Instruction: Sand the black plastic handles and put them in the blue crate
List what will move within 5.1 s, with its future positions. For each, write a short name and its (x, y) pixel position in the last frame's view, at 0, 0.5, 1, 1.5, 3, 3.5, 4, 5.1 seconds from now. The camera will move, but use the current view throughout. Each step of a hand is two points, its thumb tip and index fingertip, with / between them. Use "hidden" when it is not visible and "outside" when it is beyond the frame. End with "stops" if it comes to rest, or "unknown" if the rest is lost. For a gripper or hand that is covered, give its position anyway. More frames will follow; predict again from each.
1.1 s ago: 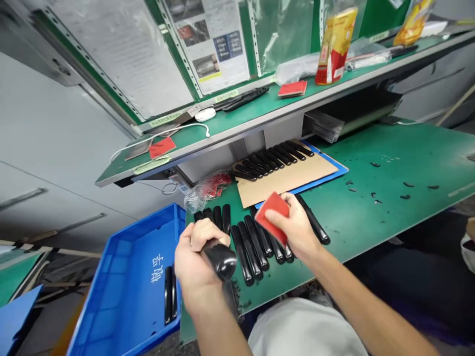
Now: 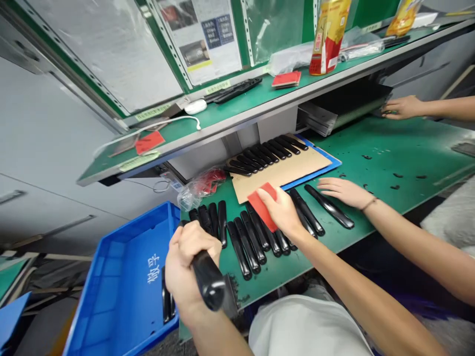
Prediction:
red and grey sanding pad: (263, 206) (287, 257) outside (320, 278) (309, 278) (295, 216) hidden (307, 252)
black plastic handle: (202, 267) (215, 258) (233, 253) (257, 226) hidden (230, 277) (253, 249) (245, 240)
left hand: (190, 225)/(182, 245) (189, 218)/(197, 221) (209, 213)/(215, 224) (248, 200)/(245, 195) unknown
right hand: (257, 200)/(265, 209) (301, 272)/(268, 238) outside (346, 294)/(321, 283) (324, 293)/(302, 270) (307, 200)/(281, 219) unknown

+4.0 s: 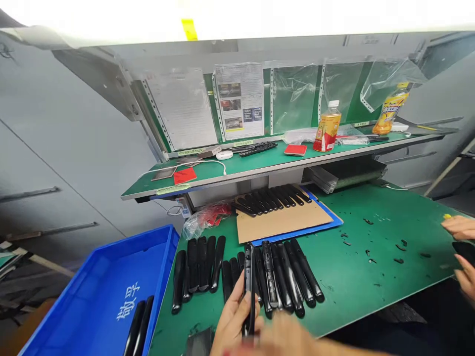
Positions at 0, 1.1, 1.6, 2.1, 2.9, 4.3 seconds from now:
red and grey sanding pad: hidden (295, 300) hidden hidden outside (314, 326)
black plastic handle: (249, 289) (244, 277) (239, 286) (222, 291) (219, 291) hidden
left hand: (252, 294)/(250, 271) (240, 256)/(235, 258) (234, 258)/(229, 268) (218, 260)/(211, 268) (208, 263)/(202, 273) unknown

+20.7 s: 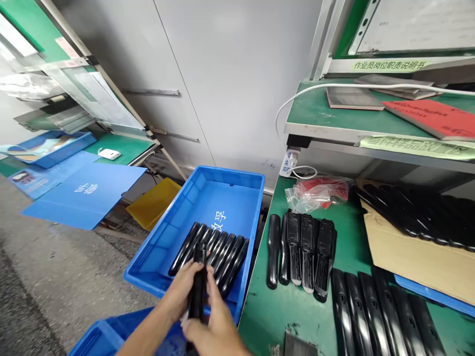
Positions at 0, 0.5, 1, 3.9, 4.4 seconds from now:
black plastic handle: (429, 331) (429, 331) outside (241, 200) hidden

